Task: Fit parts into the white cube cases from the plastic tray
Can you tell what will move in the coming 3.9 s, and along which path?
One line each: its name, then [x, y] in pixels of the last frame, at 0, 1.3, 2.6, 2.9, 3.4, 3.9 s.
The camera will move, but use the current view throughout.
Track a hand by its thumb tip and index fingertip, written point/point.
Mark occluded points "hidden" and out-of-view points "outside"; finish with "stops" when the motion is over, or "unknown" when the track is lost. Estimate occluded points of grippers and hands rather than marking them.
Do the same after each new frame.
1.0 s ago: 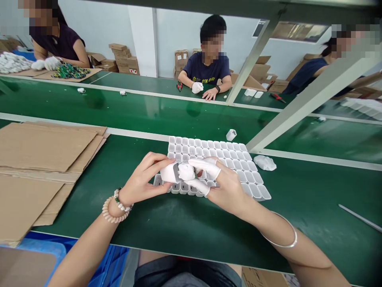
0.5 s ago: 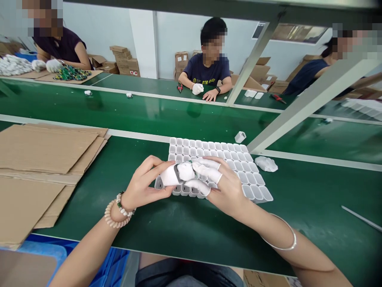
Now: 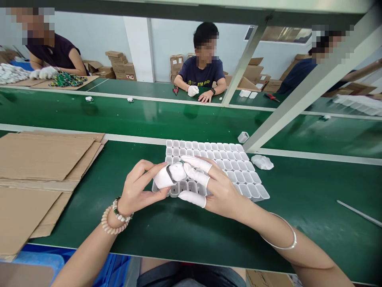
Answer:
white cube case: [163, 178] hidden [237, 147] stops
left hand: [168, 182]/[170, 165] [158, 158]/[157, 154] [152, 158]/[153, 161] [153, 157]/[151, 161] [154, 158]/[154, 162] [152, 176]/[156, 164]
right hand: [183, 194]/[180, 167] [189, 132]/[193, 127] [200, 254]/[190, 252] [205, 255]/[195, 258] [202, 246]/[193, 247] [194, 245]/[187, 245]

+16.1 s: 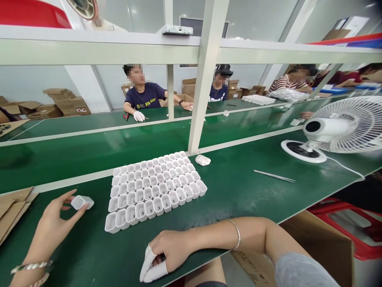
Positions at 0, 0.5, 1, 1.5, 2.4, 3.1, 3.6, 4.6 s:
white cube case: [82, 203] [77, 205] [89, 206] [94, 203] [90, 204] [82, 201] [82, 203] [89, 203]
left hand: [88, 204]/[79, 192] [88, 206]/[72, 199] [94, 211]/[91, 199] [94, 213]/[89, 197] [96, 211]/[94, 198] [89, 205]/[81, 191] [89, 206]/[82, 192] [92, 208]/[89, 193]
right hand: [150, 286]/[146, 281] outside/[144, 283] [148, 286]/outside [147, 285]/outside outside outside outside outside

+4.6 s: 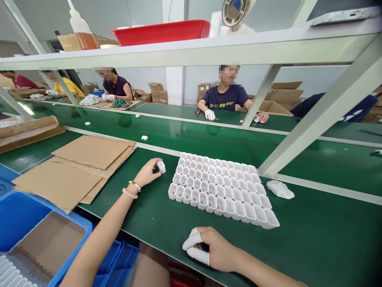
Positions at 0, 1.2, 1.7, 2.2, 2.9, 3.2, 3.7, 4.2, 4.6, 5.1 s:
white cube case: [161, 167] [158, 166] [161, 163] [164, 168] [162, 166] [160, 164] [157, 161] [158, 151] [196, 140] [202, 161]
white-wrapped circuit board part: [144, 138] [144, 138] [144, 138] [144, 138] [144, 138] [144, 138] [180, 146] [198, 148] [232, 167] [223, 170]
left hand: [162, 171]/[163, 160] [162, 169]/[161, 159] [161, 167]/[159, 156] [163, 173]/[164, 161] [163, 170]/[162, 159] [162, 168]/[162, 157] [159, 166]/[160, 155] [154, 159]/[157, 144] [186, 139]/[197, 133] [201, 136]/[206, 154]
right hand: [187, 258]/[184, 258] [186, 260]/[184, 259] [187, 255]/[182, 254] [188, 256]/[183, 256] [188, 262]/[182, 255] [186, 184]/[181, 182] [181, 149]/[184, 147] [193, 156]/[195, 145] [235, 178]/[249, 145] [227, 180]/[241, 154]

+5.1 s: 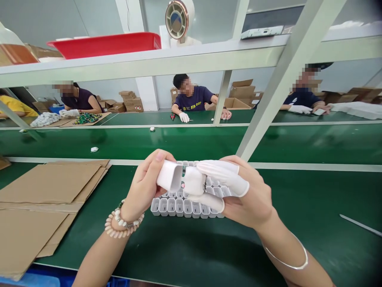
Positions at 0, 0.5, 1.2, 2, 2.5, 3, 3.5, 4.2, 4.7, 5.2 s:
white cube case: [170, 176] [170, 175] [166, 176] [160, 171] [171, 172] [171, 185] [176, 156] [171, 157] [167, 157] hidden
white-wrapped circuit board part: [192, 180] [190, 180] [188, 180] [180, 170] [181, 172] [180, 175] [190, 149] hidden hidden hidden
white cube case: [155, 206] [155, 206] [155, 206] [155, 206] [155, 206] [155, 206] [155, 206] [143, 206] [134, 183] [145, 171]
white-wrapped circuit board part: [94, 149] [94, 149] [94, 149] [94, 149] [94, 149] [94, 149] [94, 149] [94, 149] [43, 168] [121, 161]
left hand: [163, 151]/[174, 167] [163, 153]/[174, 167] [162, 155]/[173, 169] [158, 153]/[170, 167] [167, 153]/[177, 170] [171, 160]/[180, 173] [148, 197]/[149, 193] [137, 216]/[138, 208] [134, 187]/[133, 180] [143, 181]/[142, 164]
right hand: [195, 192]/[196, 168] [191, 195]/[193, 168] [190, 193]/[192, 169] [181, 197]/[185, 165] [180, 192]/[178, 170] [178, 182]/[175, 168] [189, 154]/[187, 151] [161, 153]/[157, 146] [145, 155]/[147, 151] [164, 159]/[164, 144]

